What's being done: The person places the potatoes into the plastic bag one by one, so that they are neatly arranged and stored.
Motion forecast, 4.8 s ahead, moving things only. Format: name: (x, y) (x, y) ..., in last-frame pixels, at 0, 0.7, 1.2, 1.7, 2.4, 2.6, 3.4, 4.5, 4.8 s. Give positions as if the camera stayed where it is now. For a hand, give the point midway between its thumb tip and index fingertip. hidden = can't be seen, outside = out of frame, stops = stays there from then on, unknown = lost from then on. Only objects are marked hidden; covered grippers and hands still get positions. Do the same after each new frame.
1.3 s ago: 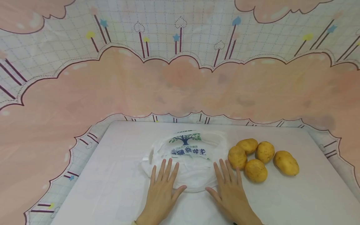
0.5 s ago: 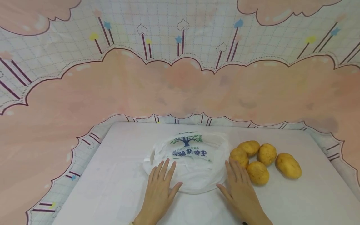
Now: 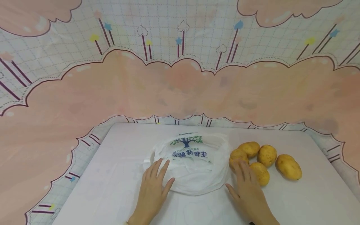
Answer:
yellow potato: (260, 174) (260, 174) (260, 174) (260, 174) (257, 173) (257, 173) (257, 172) (253, 167) (246, 164)
left hand: (167, 169) (157, 160) (152, 157) (150, 154) (151, 155) (152, 155) (151, 158) unknown
right hand: (226, 173) (237, 168) (243, 166) (244, 168) (246, 169) (246, 170) (245, 171) (243, 164) (236, 161)

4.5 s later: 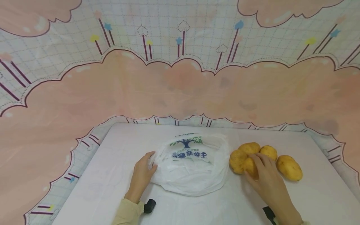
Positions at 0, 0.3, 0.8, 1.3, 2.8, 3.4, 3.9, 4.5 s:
yellow potato: (254, 167) (247, 165) (235, 162) (223, 161) (200, 155) (192, 154) (188, 153) (185, 152)
right hand: (244, 165) (237, 162) (225, 160) (214, 159) (190, 155) (181, 152) (177, 151) (174, 151)

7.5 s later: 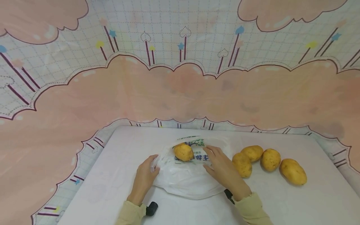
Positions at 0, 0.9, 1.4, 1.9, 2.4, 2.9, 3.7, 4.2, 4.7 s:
yellow potato: (242, 165) (242, 165) (242, 165) (242, 165) (240, 163) (240, 161) (235, 153) (225, 153) (214, 153)
right hand: (200, 157) (216, 160) (225, 161) (230, 164) (230, 165) (231, 164) (226, 155) (215, 154) (204, 156)

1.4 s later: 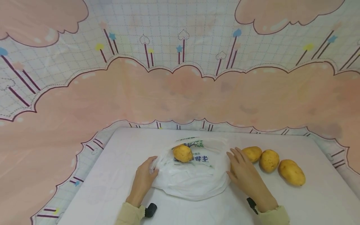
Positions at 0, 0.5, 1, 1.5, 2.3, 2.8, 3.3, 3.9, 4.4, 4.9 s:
yellow potato: (240, 165) (240, 165) (239, 164) (238, 162) (234, 154) (224, 154) (212, 154) (205, 154) (200, 152) (199, 150)
right hand: (224, 162) (229, 165) (229, 166) (230, 165) (225, 156) (213, 155) (203, 157) (195, 156) (192, 152) (191, 151)

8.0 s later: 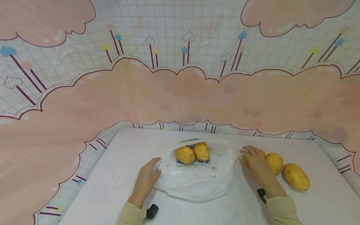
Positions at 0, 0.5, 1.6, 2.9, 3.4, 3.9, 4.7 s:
yellow potato: (254, 158) (253, 159) (250, 159) (238, 151) (228, 152) (219, 154) (207, 160)
right hand: (238, 157) (241, 159) (239, 158) (229, 151) (219, 152) (211, 154) (199, 159)

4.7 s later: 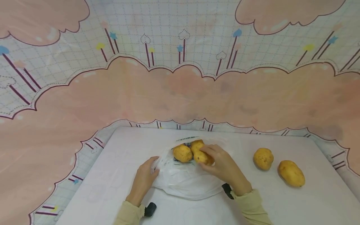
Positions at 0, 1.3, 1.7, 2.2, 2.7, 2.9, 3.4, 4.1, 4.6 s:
yellow potato: (204, 157) (185, 168) (181, 169) (180, 170) (179, 170) (178, 170) (177, 169) (176, 171) (176, 172)
right hand: (196, 157) (177, 167) (173, 168) (173, 167) (172, 165) (171, 165) (171, 165) (170, 166) (174, 166)

